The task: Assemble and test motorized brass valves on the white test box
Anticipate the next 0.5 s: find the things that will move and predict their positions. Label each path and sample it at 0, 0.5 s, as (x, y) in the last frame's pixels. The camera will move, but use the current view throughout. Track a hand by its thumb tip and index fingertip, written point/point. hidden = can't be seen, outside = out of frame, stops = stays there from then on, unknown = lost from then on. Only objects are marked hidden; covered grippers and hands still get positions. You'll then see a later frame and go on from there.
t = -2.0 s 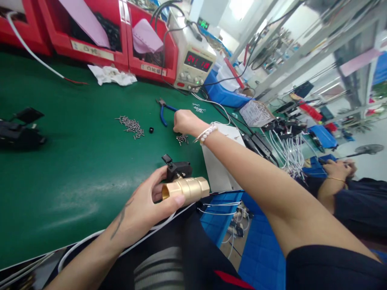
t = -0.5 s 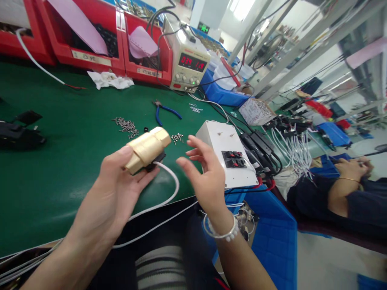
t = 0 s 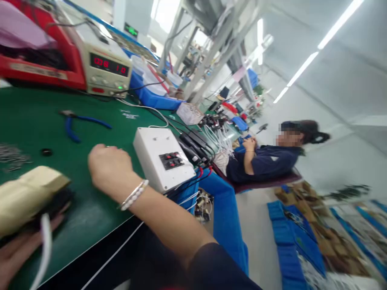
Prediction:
brass valve with black motor housing and white cable: (46, 193) (59, 198)
right hand: (97, 167)/(97, 163) (119, 189)/(109, 189)

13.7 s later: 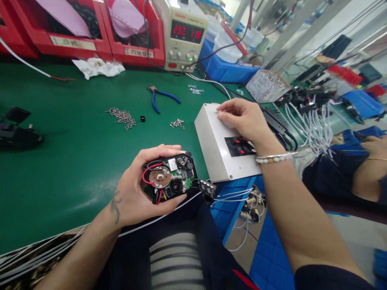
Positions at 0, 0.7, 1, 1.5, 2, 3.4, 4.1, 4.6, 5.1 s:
brass valve with black motor housing and white cable: (169, 178) (171, 177) (170, 177) (171, 177) (170, 187) (166, 187) (155, 189) (153, 186) (152, 183)
black electric screwdriver: (272, 130) (272, 130) (272, 130) (272, 130) (272, 130) (272, 130) (272, 130) (272, 130) (286, 128)
left hand: (185, 195)/(179, 155) (185, 194)/(179, 151) (186, 193)/(178, 151) (184, 190)/(177, 151) (171, 154)/(184, 164) (158, 151)/(175, 163) (178, 198)/(149, 163) unknown
right hand: (217, 116)/(215, 112) (218, 115)/(215, 111) (218, 114)/(216, 111) (218, 114)/(216, 111) (217, 113)/(216, 110) (229, 89)/(222, 117) (267, 167)/(258, 178) (250, 169)/(243, 180) (286, 158)/(287, 156)

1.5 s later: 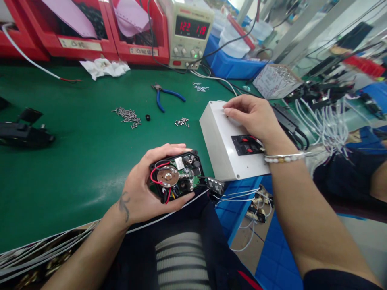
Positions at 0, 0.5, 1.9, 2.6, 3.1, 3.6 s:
brass valve with black motor housing and white cable: (176, 176) (176, 186) (172, 187) (160, 189) (159, 185) (158, 182)
black electric screwdriver: (282, 128) (282, 128) (282, 128) (282, 128) (282, 128) (298, 125)
left hand: (190, 190)/(183, 150) (176, 153)/(189, 164) (163, 151)/(181, 162) (183, 197)/(154, 162) unknown
right hand: (224, 112)/(222, 109) (223, 111)/(222, 108) (236, 85)/(228, 115) (276, 166)/(266, 178) (257, 168)/(249, 179) (297, 157)/(298, 154)

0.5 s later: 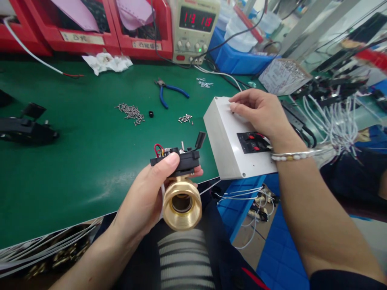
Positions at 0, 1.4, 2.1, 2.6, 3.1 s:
brass valve with black motor housing and white cable: (180, 184) (176, 184) (165, 186) (163, 182) (162, 179)
black electric screwdriver: (293, 124) (293, 124) (293, 124) (293, 124) (310, 121)
left hand: (181, 149)/(193, 161) (169, 146)/(185, 159) (188, 195)/(159, 159) unknown
right hand: (229, 106)/(228, 103) (245, 78)/(234, 111) (283, 164)/(272, 177) (263, 166)/(253, 178) (304, 155)/(306, 153)

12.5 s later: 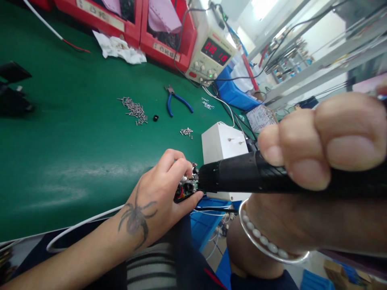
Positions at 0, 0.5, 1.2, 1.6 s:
black electric screwdriver: hidden hidden (290, 168) (260, 158)
left hand: (195, 185)/(192, 178) (192, 186)/(189, 175) (193, 190)/(183, 166) (196, 183)/(180, 164)

